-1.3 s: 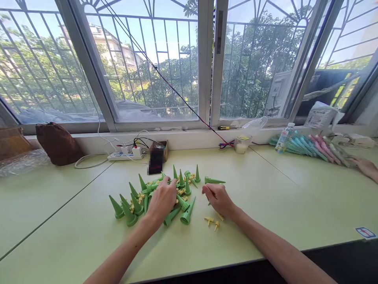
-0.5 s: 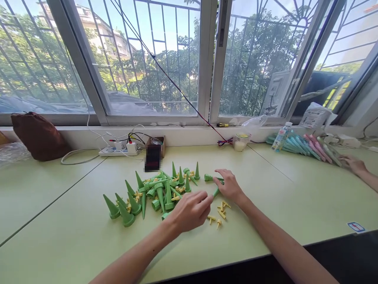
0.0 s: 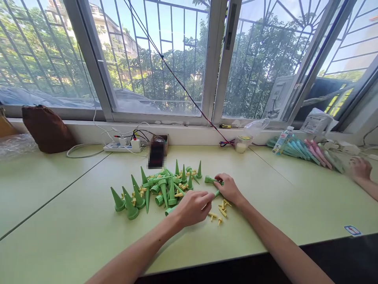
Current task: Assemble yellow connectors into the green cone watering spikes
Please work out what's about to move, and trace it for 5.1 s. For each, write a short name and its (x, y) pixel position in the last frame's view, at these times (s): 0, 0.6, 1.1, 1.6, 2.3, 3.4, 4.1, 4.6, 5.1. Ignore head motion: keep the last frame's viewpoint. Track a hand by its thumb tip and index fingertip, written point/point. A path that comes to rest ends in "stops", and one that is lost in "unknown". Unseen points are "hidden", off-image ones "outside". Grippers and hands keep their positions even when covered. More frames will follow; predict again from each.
green cone watering spike: (213, 181) (213, 174) (204, 176) (204, 179) (206, 174) stops
yellow connector: (226, 204) (226, 204) (226, 204) (226, 204) (222, 202) (210, 176) (210, 175) (210, 177) (208, 180)
left hand: (208, 200)/(211, 203) (206, 193)/(211, 195) (199, 175)/(202, 173) (201, 174)/(200, 178) (210, 182)/(207, 176) (209, 182)/(208, 177) (210, 184)/(208, 180) (209, 183)/(205, 177) (206, 185)/(206, 176)
right hand: (215, 182)/(214, 181) (217, 177)/(213, 176) (213, 181)/(206, 177) (216, 178)/(210, 173) (228, 201)/(227, 202) (212, 175)/(212, 175) (212, 176)/(213, 177) (211, 176)/(214, 180) (210, 178)/(212, 185)

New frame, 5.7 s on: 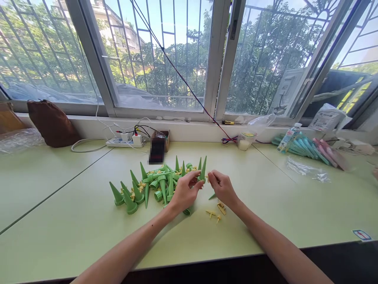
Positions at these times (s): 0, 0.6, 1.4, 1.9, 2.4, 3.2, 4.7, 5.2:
left hand: (205, 181)/(204, 173) (205, 182)/(205, 175) (207, 185)/(208, 178) (207, 180)/(203, 180) (206, 181)/(206, 177) (206, 181)/(205, 179) (211, 184)/(208, 191) (209, 184)/(207, 179)

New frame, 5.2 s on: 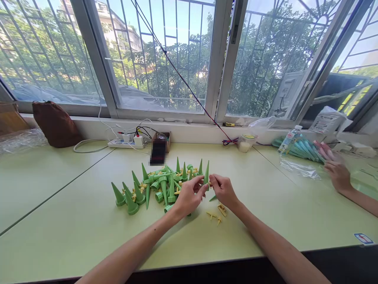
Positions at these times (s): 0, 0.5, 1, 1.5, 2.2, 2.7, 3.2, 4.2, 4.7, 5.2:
green cone watering spike: (207, 175) (207, 176) (205, 182) (205, 189) (206, 189) (206, 189) (206, 189) (199, 178) stops
yellow connector: (210, 185) (211, 185) (210, 186) (210, 193) (210, 193) (210, 193) (210, 193) (203, 180) stops
yellow connector: (219, 220) (219, 220) (219, 220) (219, 220) (219, 232) (211, 186) (217, 170) (208, 180) stops
left hand: (210, 185)/(208, 180) (209, 186)/(208, 181) (206, 190)/(205, 189) (207, 196)/(205, 195) (207, 185)/(203, 172) (207, 186)/(204, 173) (206, 190)/(206, 174) (203, 180)/(201, 181) stops
right hand: (210, 176)/(214, 188) (210, 175)/(213, 187) (214, 174)/(219, 184) (221, 206)/(220, 205) (223, 239)/(224, 230) (211, 191)/(212, 194) (217, 170)/(218, 171) (211, 178)/(210, 180) (207, 182)/(206, 183) (207, 180)/(210, 188)

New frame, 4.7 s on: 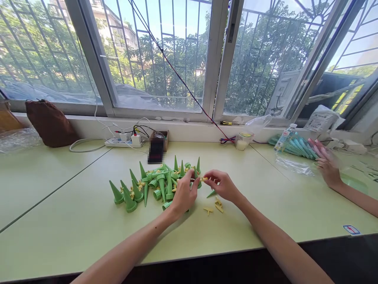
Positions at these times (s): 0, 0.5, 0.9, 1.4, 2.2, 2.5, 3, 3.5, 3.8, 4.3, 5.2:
right hand: (204, 180)/(203, 180) (204, 178)/(207, 186) (204, 179)/(206, 184) (204, 178)/(208, 187) (204, 179)/(207, 188) (203, 181)/(205, 185) (203, 180)/(207, 187) (203, 182)/(204, 183) (205, 180)/(211, 189) (204, 181)/(204, 182) (205, 181)/(212, 190)

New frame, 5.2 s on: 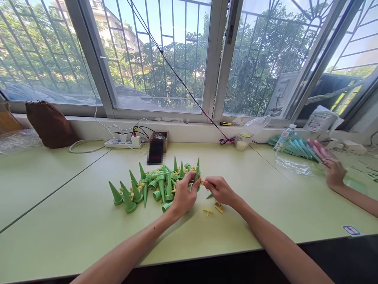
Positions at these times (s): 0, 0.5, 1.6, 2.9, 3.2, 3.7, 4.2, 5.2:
green cone watering spike: (197, 179) (197, 179) (194, 178) (192, 180) (189, 173) stops
green cone watering spike: (210, 196) (210, 196) (210, 196) (211, 191) (211, 185) (209, 188) (207, 188) (203, 174)
left hand: (200, 180)/(201, 179) (200, 180)/(201, 179) (195, 182)/(198, 178) (196, 180)/(197, 173) (204, 189)/(209, 189) (204, 188)/(206, 182) (210, 196)/(210, 182) (204, 184)/(204, 177)
right hand: (204, 182)/(212, 191) (204, 182)/(212, 191) (210, 182)/(211, 185) (215, 194)/(207, 192) (211, 187)/(206, 189) (210, 174)/(210, 176) (210, 173)/(214, 175) (210, 184)/(218, 188)

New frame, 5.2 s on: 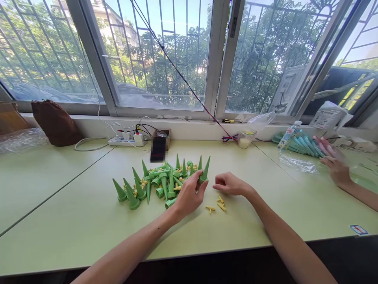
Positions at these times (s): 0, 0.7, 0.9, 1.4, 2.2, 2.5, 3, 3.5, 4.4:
yellow connector: (221, 200) (217, 196) (214, 192) (210, 177) (211, 181) (212, 182) (211, 178) stops
right hand: (212, 182)/(220, 186) (217, 201)/(220, 196) (215, 194)/(218, 192) (210, 175)/(211, 178) (209, 178)/(209, 180) (209, 177)/(210, 182) (211, 172)/(211, 176) (208, 176)/(210, 177) (210, 173)/(213, 180)

